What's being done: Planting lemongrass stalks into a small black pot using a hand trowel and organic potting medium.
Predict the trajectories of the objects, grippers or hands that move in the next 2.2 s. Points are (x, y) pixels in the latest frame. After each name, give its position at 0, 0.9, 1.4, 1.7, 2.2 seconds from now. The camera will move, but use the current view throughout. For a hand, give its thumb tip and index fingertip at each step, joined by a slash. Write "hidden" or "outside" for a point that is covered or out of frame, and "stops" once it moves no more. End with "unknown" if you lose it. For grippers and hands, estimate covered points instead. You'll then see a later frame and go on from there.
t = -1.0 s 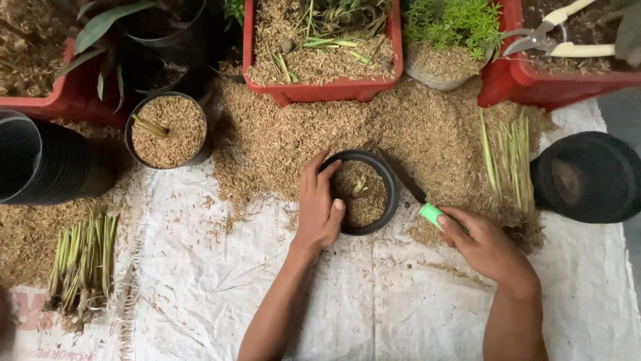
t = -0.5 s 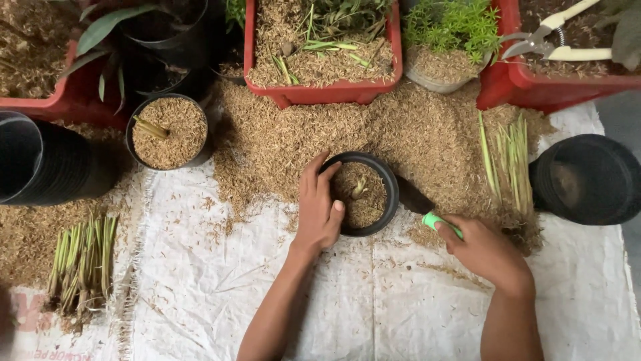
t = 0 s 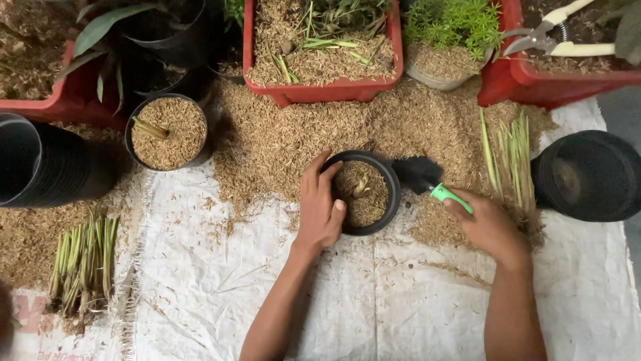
hand trowel with green handle: (429, 183) (433, 169) (435, 165) (456, 141) (406, 160)
left hand: (339, 200)/(345, 165) (372, 199)/(362, 176) (364, 194)/(356, 191) stops
right hand: (448, 203)/(445, 195) (448, 203)/(436, 188) (412, 211)/(396, 192) (403, 152)/(403, 134) (383, 160)/(379, 152)

